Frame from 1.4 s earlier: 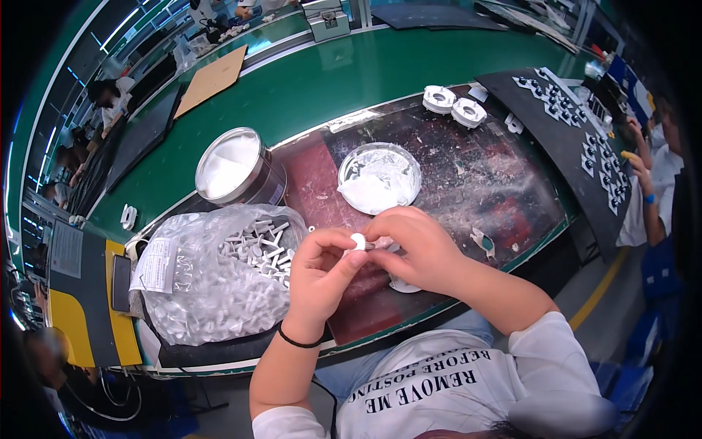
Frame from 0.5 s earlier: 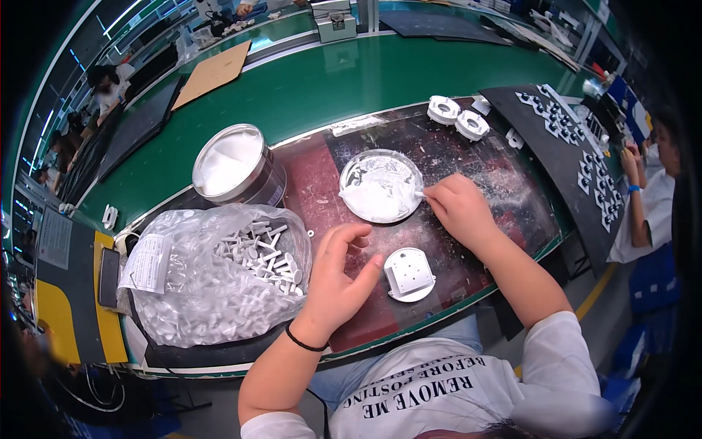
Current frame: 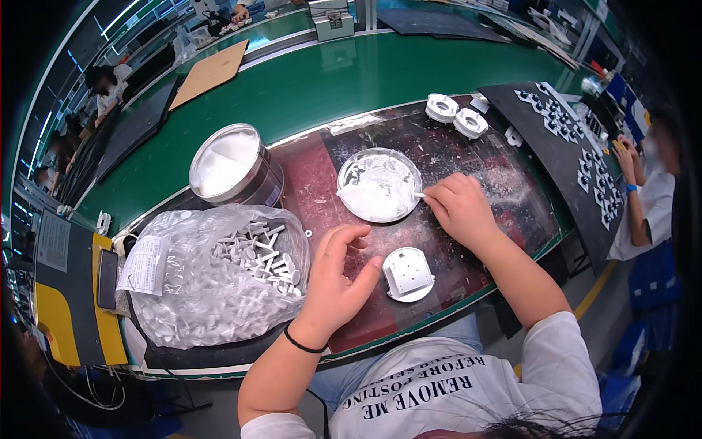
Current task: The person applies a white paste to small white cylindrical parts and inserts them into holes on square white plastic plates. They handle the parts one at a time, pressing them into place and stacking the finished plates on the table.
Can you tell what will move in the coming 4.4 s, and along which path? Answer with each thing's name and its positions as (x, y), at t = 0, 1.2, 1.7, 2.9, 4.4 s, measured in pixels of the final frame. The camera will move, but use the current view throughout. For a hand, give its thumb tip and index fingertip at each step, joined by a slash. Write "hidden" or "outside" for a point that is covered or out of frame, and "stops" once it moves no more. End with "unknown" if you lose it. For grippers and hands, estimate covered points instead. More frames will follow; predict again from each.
white plastic pin with disc head: (417, 195) (423, 194) (414, 231) (421, 253) (373, 275)
left hand: (375, 262)/(365, 229) (374, 264)/(369, 231) (407, 307)/(376, 218) (403, 303)/(379, 217) (375, 284)/(375, 268)
right hand: (429, 200)/(430, 195) (434, 199)/(433, 195) (412, 246)/(403, 236) (417, 259)/(411, 250) (449, 253)/(440, 243)

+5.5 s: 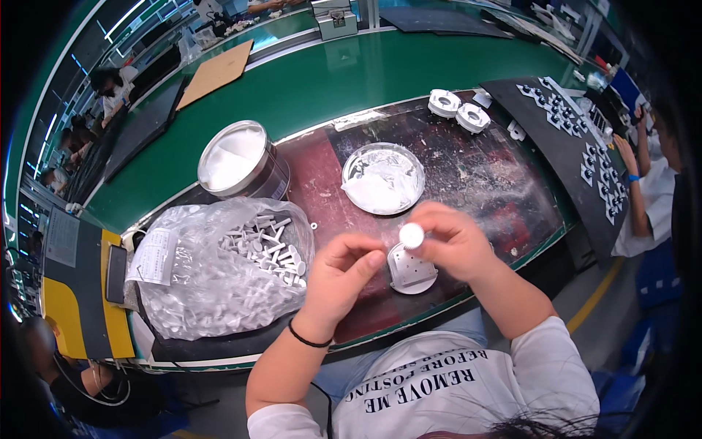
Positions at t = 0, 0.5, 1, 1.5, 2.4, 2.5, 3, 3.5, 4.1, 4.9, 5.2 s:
white plastic pin with disc head: (411, 235) (415, 236) (420, 239) (418, 241) (353, 122) (329, 93) hidden hidden hidden hidden hidden
white housing with square plate: (412, 269) (412, 268) (411, 267) (407, 226) (390, 121) (365, 85) (331, 85) (317, 96) stops
round white plastic housing: (473, 117) (473, 117) (473, 117) (473, 117) (473, 117) (473, 117) (473, 117) (474, 122) (464, 178) (396, 276) (387, 282)
left hand: (383, 265)/(376, 243) (413, 300)/(392, 214) (413, 298)/(391, 213) unknown
right hand: (405, 253)/(396, 236) (415, 250)/(409, 239) (418, 253)/(412, 240) (419, 252)/(412, 241) (471, 236)/(466, 232) (467, 238)/(462, 234) (458, 254)/(450, 244) (470, 237)/(462, 232) (492, 228)/(482, 224) (487, 236)/(477, 234) (489, 247)/(487, 235)

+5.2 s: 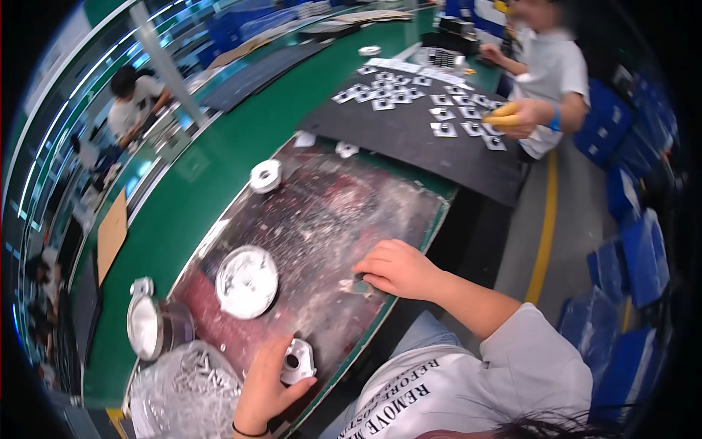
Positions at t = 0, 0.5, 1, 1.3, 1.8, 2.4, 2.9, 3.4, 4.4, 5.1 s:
round white plastic housing: (295, 361) (300, 357) (301, 358) (301, 358) (301, 358) (301, 358) (303, 353) (304, 346) (294, 349) (293, 349)
square metal plate with black knob: (495, 143) (495, 143) (495, 143) (469, 145) (456, 148) (435, 164) (387, 233) (281, 346) (265, 362) (264, 360)
left hand: (313, 382)/(289, 336) (316, 380)/(285, 333) (317, 379)/(288, 333) (316, 379)/(288, 333) (316, 378)/(288, 334) (320, 377)/(283, 332) (324, 374)/(278, 327) (331, 362)/(276, 324) (327, 361)/(263, 323) unknown
right hand: (372, 279)/(362, 271) (432, 229)/(425, 222) (479, 162)/(484, 155) (463, 172)/(475, 157) (446, 185)/(460, 159) (439, 180)/(444, 175) (413, 227)/(411, 226) (333, 318)/(328, 308) (318, 341)/(314, 333) (320, 344)/(309, 343)

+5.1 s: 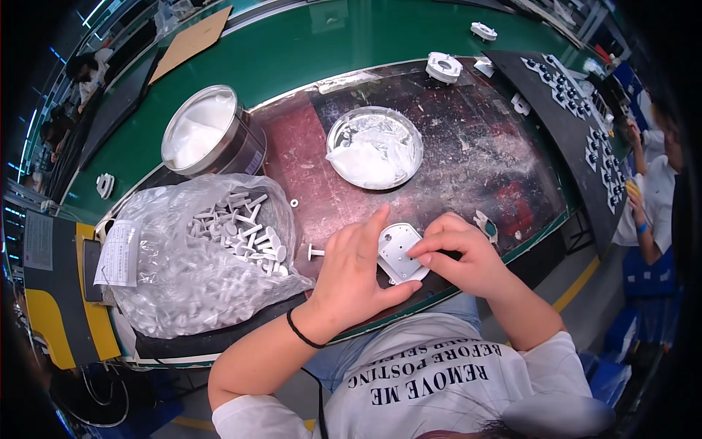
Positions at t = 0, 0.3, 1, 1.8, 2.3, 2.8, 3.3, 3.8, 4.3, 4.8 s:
white plastic pin with disc head: (315, 252) (315, 252) (315, 252) (315, 252) (315, 252) (315, 252) (321, 259) (360, 248) (349, 237) (352, 242)
round white plastic housing: (484, 31) (484, 31) (484, 31) (484, 31) (484, 31) (484, 31) (484, 31) (484, 31) (484, 31) (380, 57)
right hand: (423, 263)/(414, 255) (427, 273)/(414, 260) (424, 281)/(403, 264) (426, 279)/(402, 269) (425, 276)/(403, 267) (431, 276)/(408, 270) (488, 225)/(479, 215) (421, 265)/(412, 256) (367, 58)/(374, 39) (374, 66)/(380, 53)

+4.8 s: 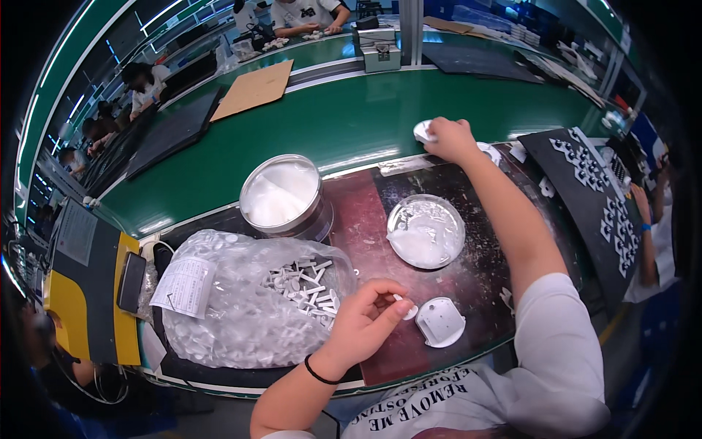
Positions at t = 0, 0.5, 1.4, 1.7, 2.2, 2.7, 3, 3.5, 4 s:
white plastic pin with disc head: (407, 307) (402, 297) (459, 273) (459, 217) (455, 219) stops
round white plastic housing: (427, 132) (511, 184) (504, 179) stops
left hand: (404, 305)/(402, 290) (396, 291)/(392, 278) (400, 303)/(395, 293) (382, 292)/(377, 284) (384, 295)/(380, 287) unknown
right hand: (426, 147)/(431, 135) (498, 199)/(503, 173) (456, 276)/(445, 264) (469, 224)/(466, 218) (467, 220)/(467, 215) (464, 225)/(463, 220) stops

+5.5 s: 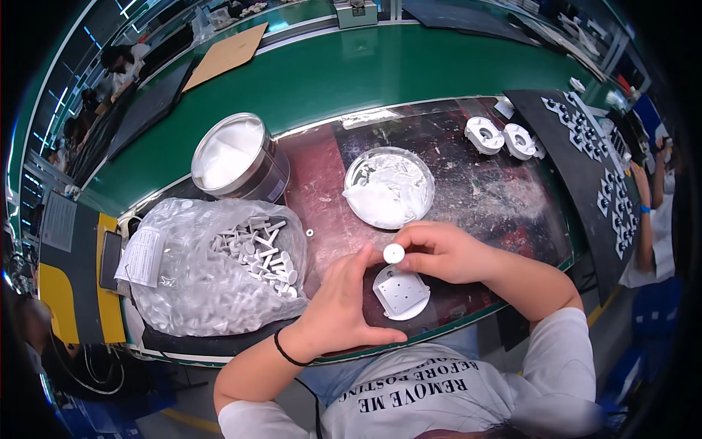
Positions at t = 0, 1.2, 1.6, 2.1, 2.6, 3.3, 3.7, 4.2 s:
white plastic pin with disc head: (394, 254) (401, 270) (401, 270) (402, 269) (374, 260) stops
round white plastic housing: (401, 293) (402, 296) (402, 296) (402, 295) (400, 294) (382, 282) stops
square metal plate with black knob: (401, 292) (402, 297) (402, 296) (402, 295) (400, 294) (382, 281) stops
left hand: (397, 335)/(371, 240) (391, 322)/(378, 274) unknown
right hand: (399, 265)/(389, 255) (403, 279)/(391, 268) (403, 276)/(396, 269) (405, 277)/(393, 268) (437, 244)/(414, 245) (433, 233)/(415, 230) (420, 242)/(412, 234) (407, 308)/(390, 250)

